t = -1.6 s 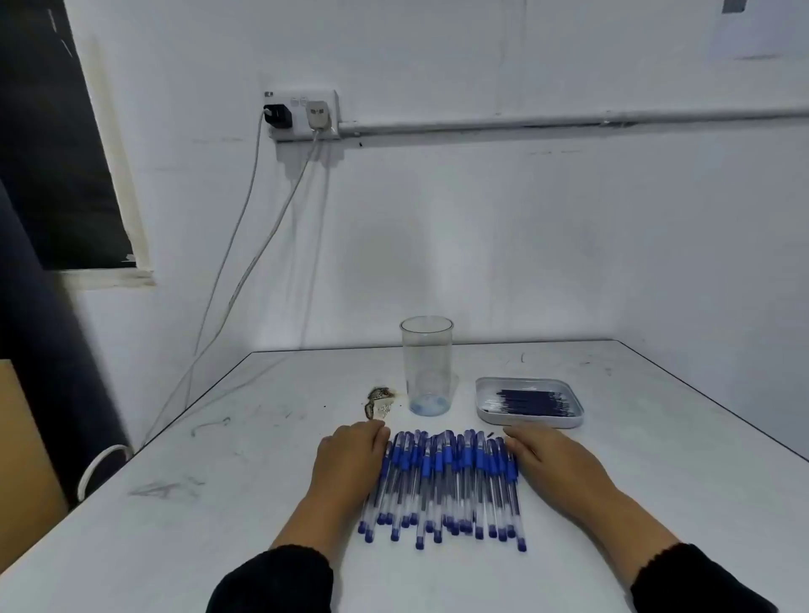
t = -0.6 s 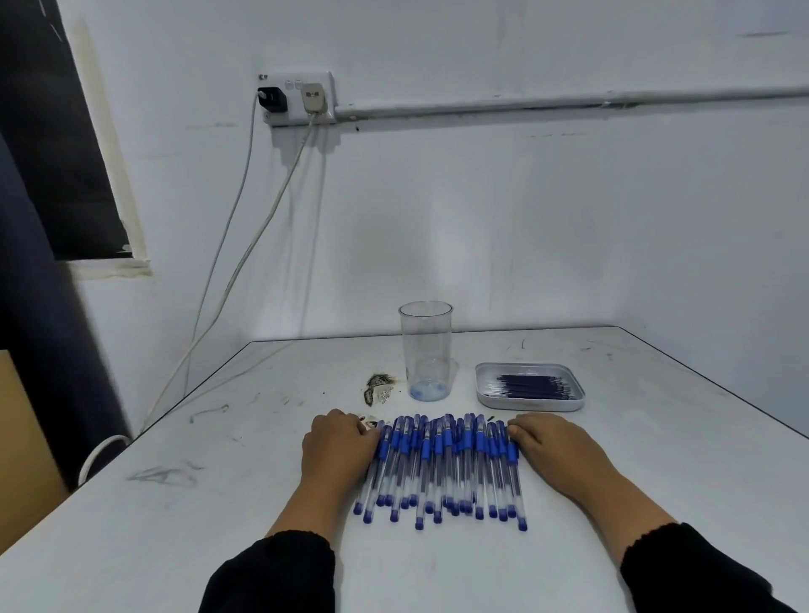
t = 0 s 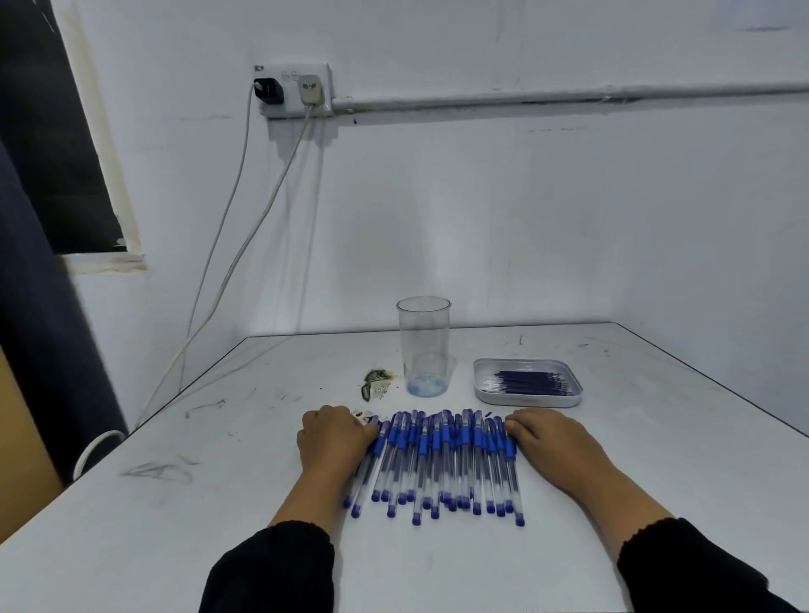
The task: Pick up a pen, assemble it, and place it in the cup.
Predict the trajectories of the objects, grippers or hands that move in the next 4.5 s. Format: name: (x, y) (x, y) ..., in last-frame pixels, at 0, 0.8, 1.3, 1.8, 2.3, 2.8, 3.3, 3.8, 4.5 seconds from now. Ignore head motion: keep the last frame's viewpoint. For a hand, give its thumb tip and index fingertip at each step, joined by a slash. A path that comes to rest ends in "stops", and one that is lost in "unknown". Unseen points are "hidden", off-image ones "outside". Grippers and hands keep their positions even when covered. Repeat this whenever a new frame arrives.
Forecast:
blue gel pen: (360, 463) (351, 416) (397, 402) (397, 400) (388, 400) (394, 401) (398, 403) (405, 396) (408, 391)
clear pen cap with blue clip: hidden (386, 384) (443, 396) (447, 396) (488, 407) (495, 413) (488, 409) stops
left hand: (372, 417)/(355, 435) (369, 407)/(371, 386) (436, 395)/(432, 391) (448, 395)/(443, 387) (424, 390)/(432, 378) (422, 397)/(435, 380) (428, 395)/(439, 379) (430, 396)/(438, 387) (437, 394)/(435, 385)
right hand: (509, 417)/(508, 434) (509, 404)/(511, 430) (450, 394)/(442, 378) (456, 392)/(451, 391) (502, 403)/(495, 404) (506, 399)/(496, 402) (503, 394)/(495, 396) (475, 373)/(472, 377) (455, 380)/(449, 386)

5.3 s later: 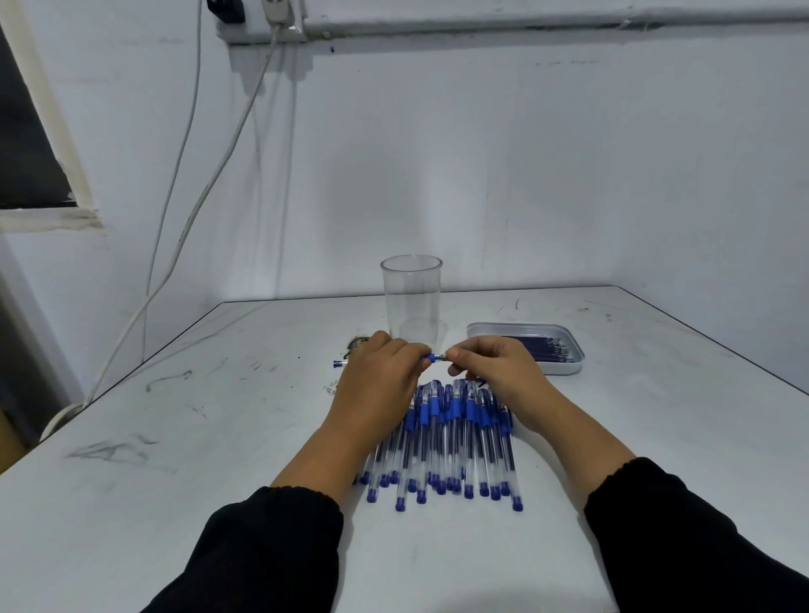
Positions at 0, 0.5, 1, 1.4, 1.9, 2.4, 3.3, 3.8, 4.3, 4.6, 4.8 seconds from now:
blue gel pen: (392, 360) (391, 360) (388, 361) (388, 361) (392, 363) (390, 361) (341, 350) (347, 350) (355, 352) (379, 356) (379, 356)
small metal pen tip cone: (445, 358) (452, 356) (491, 378) (488, 378) hidden hidden hidden hidden (497, 378) stops
thin blue ink refill: hidden (441, 357) (442, 356) (442, 359) (442, 361) (438, 360) (433, 363) (419, 367) stops
left hand: (423, 363)/(423, 352) (422, 362)/(422, 352) (419, 362)/(418, 351) (419, 360)/(419, 352) (414, 361)/(423, 352) (409, 358)/(421, 347) (359, 345)/(373, 335) (366, 346)/(380, 336) (375, 349)/(388, 337) (400, 356)/(412, 344) (399, 356)/(411, 344)
right hand: (447, 352)/(444, 354) (454, 360)/(452, 350) (494, 378)/(486, 377) (495, 375)/(483, 374) (447, 365)/(447, 359) (441, 364)/(442, 359) (463, 352)/(459, 352) (450, 358)/(446, 356) (470, 335)/(467, 337) (517, 354)/(508, 339) (518, 356)/(509, 351)

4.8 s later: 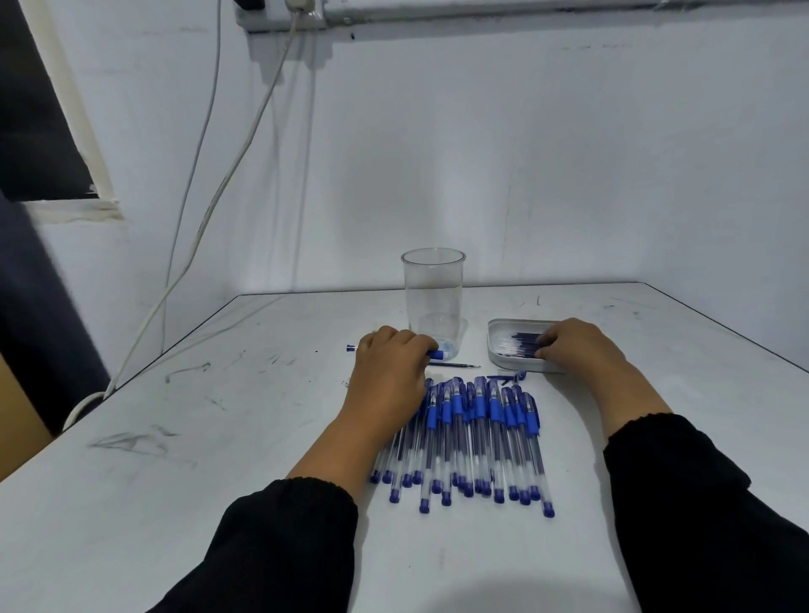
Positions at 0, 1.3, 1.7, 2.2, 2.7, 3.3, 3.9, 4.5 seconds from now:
thin blue ink refill: hidden hidden (536, 354) (531, 345) (492, 337) (490, 342) (489, 342) (473, 344)
right hand: (542, 354)/(532, 348) (536, 357)/(536, 355) (536, 354)/(538, 353) (536, 338)/(524, 339) (500, 337)/(473, 336) (497, 339)/(470, 340) (497, 340)/(469, 340) (483, 338)/(460, 329)

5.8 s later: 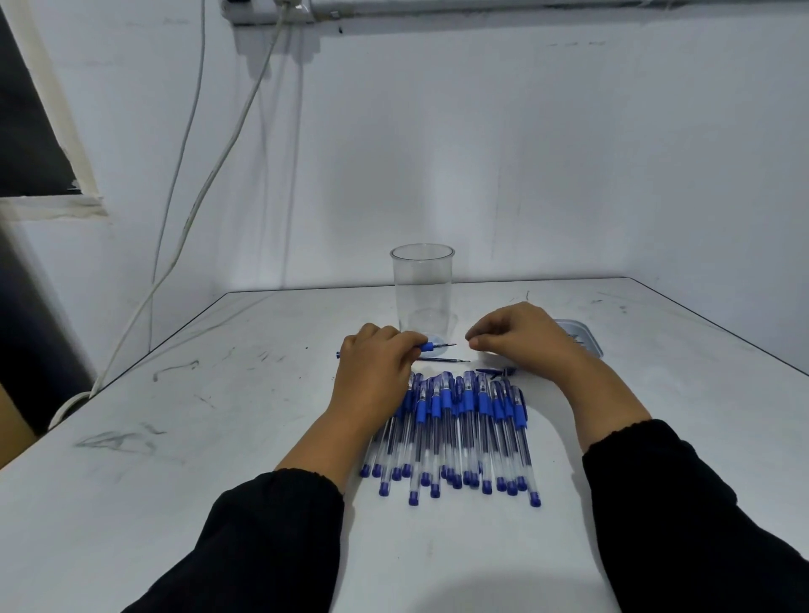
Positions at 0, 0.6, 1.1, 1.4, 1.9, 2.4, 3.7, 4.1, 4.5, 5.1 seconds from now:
small metal pen tip cone: (509, 372) (504, 372) (455, 337) (445, 338) stops
right hand: (469, 343)/(464, 340) (506, 371)/(508, 373) (461, 330)/(459, 329) (450, 333)/(449, 336) (451, 318)/(444, 348) (450, 323)/(445, 345) (448, 322)/(444, 346) (450, 323)/(446, 343) (502, 369)/(496, 366) (497, 376)/(494, 373)

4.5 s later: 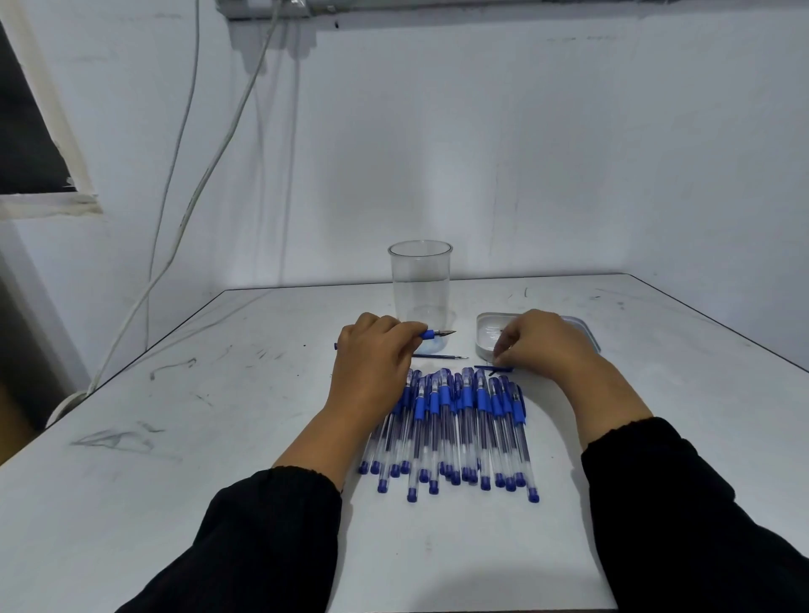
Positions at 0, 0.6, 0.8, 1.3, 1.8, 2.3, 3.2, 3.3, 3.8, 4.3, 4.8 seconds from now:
blue gel pen: (392, 339) (392, 339) (392, 340) (390, 340) (396, 343) (396, 339) (402, 343) (407, 336) (464, 251) (418, 275) (422, 299)
clear pen cap with blue clip: (489, 368) (490, 370) (495, 370) (462, 344) (453, 342) (446, 337) (447, 332) (451, 322) (513, 235) (426, 237) (426, 262)
left hand: (411, 338)/(420, 326) (411, 338)/(419, 326) (412, 338)/(420, 325) (411, 335)/(417, 320) (417, 340)/(427, 325) (414, 327)/(415, 321) (410, 321)/(410, 330) (413, 318)/(415, 325) (370, 311)/(372, 311) (429, 276)/(386, 243) (415, 292)/(384, 267)
right hand: (501, 366)/(494, 362) (496, 373)/(493, 369) (496, 372)/(494, 370) (466, 339)/(461, 331) (447, 340)/(442, 333) (442, 339)/(439, 333) (442, 337)/(436, 328) (442, 330)/(439, 318) (511, 242)/(525, 225) (432, 238)/(422, 231) (434, 233)/(430, 231)

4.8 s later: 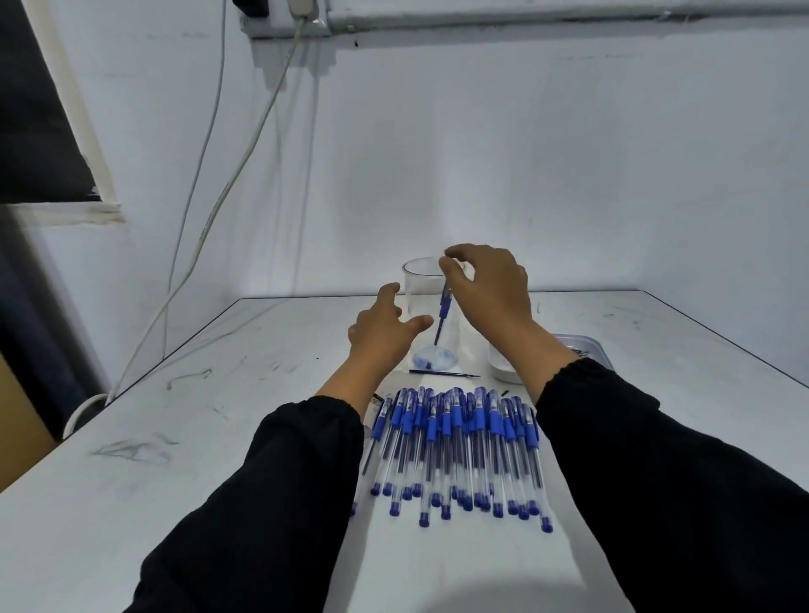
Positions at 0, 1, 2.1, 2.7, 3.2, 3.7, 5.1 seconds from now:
blue gel pen: (370, 455) (368, 438) (400, 391) (403, 392) (403, 391) (402, 388) (378, 380)
clear pen cap with blue clip: (386, 408) hidden (454, 383) (460, 386) (460, 385) (462, 383) (495, 386)
left hand: (429, 311)/(398, 284) (383, 390)/(374, 394) (450, 380)/(453, 371) (459, 383)/(462, 377) (463, 382)/(461, 373) (466, 380)/(459, 375) (425, 367)/(432, 349)
right hand: (449, 253)/(445, 250) (491, 370)/(485, 373) (458, 380)/(449, 374) (459, 386)/(457, 381) (461, 386)/(459, 378) (460, 386)/(461, 378) (508, 376)/(509, 391)

